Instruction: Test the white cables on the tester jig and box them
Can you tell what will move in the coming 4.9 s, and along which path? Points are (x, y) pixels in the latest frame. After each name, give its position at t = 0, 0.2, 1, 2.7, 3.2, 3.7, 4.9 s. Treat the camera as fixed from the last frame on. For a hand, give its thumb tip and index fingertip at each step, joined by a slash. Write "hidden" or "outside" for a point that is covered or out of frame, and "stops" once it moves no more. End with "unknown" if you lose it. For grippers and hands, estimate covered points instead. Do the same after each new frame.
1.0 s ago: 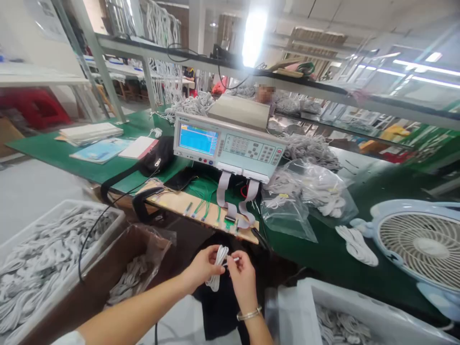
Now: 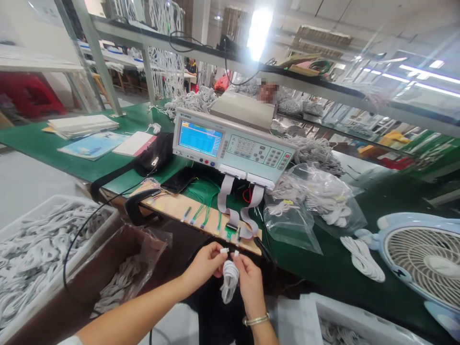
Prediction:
coiled white cable: hidden hidden hidden hidden hidden outside (227, 288)
left hand: (228, 253)/(226, 256) (226, 252)/(222, 254) (228, 249)/(222, 253) (197, 290)/(201, 278) (195, 314)/(205, 298) unknown
right hand: (235, 257)/(229, 255) (237, 251)/(231, 252) (239, 250)/(234, 248) (230, 286)/(224, 285) outside outside (236, 268)/(233, 259)

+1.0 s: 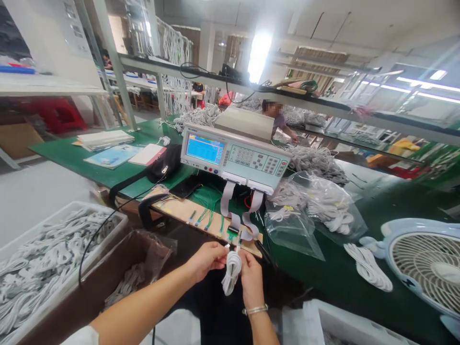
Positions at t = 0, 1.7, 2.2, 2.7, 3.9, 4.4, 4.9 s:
coiled white cable: hidden hidden hidden outside (227, 284) (233, 275) (232, 268)
left hand: (228, 248)/(223, 252) (199, 287)/(203, 277) (197, 316)/(207, 301) unknown
right hand: (239, 249)/(234, 248) (230, 282)/(224, 282) outside outside (235, 266)/(233, 258) (237, 254)/(232, 251) (237, 249)/(232, 248)

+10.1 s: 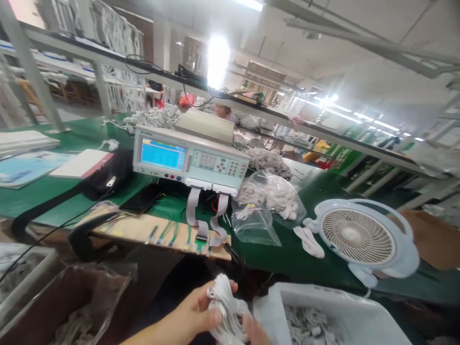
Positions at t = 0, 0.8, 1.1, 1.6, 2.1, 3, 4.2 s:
coiled white cable: (222, 300) (178, 286) (188, 306) (197, 303) (209, 282) (205, 281) (202, 275)
coiled white cable: hidden (202, 333) (218, 297) (216, 295) (212, 302) (218, 316) (214, 284)
left hand: (222, 318)/(234, 287) (184, 264)/(188, 270) (199, 276)/(200, 281) (199, 272)/(197, 275) (195, 259)/(192, 265) (197, 257)/(193, 264) (195, 244)/(202, 253)

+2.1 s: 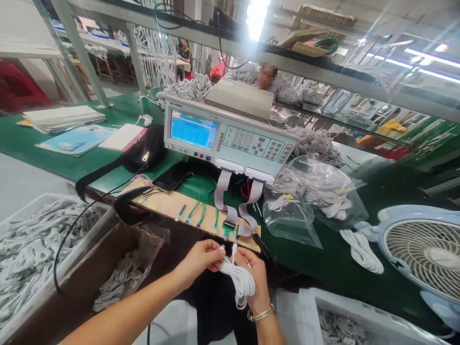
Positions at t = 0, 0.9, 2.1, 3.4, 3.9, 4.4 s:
coiled white cable: (238, 277) (234, 275) (231, 268) hidden hidden hidden
coiled white cable: (241, 299) (247, 318) (243, 279) (210, 270) (214, 286) (228, 291)
left hand: (224, 250)/(221, 254) (227, 248)/(222, 253) (225, 234)/(232, 244) (218, 270)/(220, 262) (223, 271)/(227, 254) (231, 260)/(231, 259)
right hand: (235, 253)/(232, 251) (240, 264)/(237, 255) (237, 249)/(235, 253) (220, 254)/(222, 247) (229, 270)/(229, 261) (235, 258)/(233, 252)

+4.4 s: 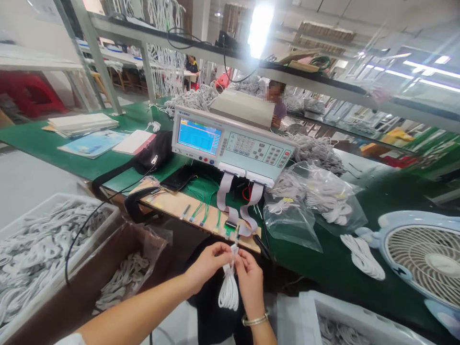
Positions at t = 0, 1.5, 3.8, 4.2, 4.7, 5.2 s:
coiled white cable: (229, 286) (230, 275) hidden hidden hidden hidden
coiled white cable: hidden hidden hidden outside (229, 294) (227, 289)
coiled white cable: hidden hidden hidden hidden (215, 329) (245, 326)
left hand: (232, 256)/(232, 256) (228, 243)/(224, 250) unknown
right hand: (236, 255)/(234, 250) (236, 260)/(234, 255) (310, 343)/(318, 327) outside (250, 300)/(236, 287) (257, 277)/(243, 291)

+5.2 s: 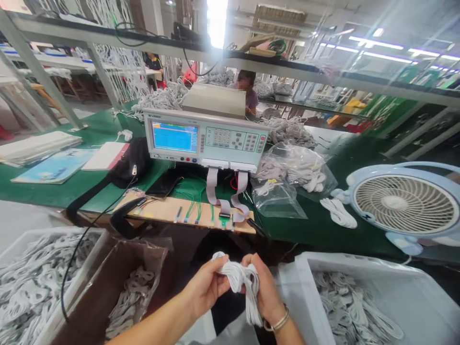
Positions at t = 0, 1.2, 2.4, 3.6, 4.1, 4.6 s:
coiled white cable: (231, 272) (231, 255) (230, 252) (211, 273) hidden hidden
coiled white cable: (252, 297) (246, 270) (247, 278) (229, 277) (217, 267) (221, 265)
left hand: (227, 256)/(228, 258) (221, 235)/(225, 237) (225, 232)/(223, 238) (225, 253)/(224, 236) (211, 271)/(213, 259) (222, 249)/(228, 252)
right hand: (256, 254)/(246, 269) (235, 234)/(232, 239) (235, 242)/(232, 241) (221, 254)/(218, 259) (218, 241)/(213, 241) (236, 252)/(236, 244)

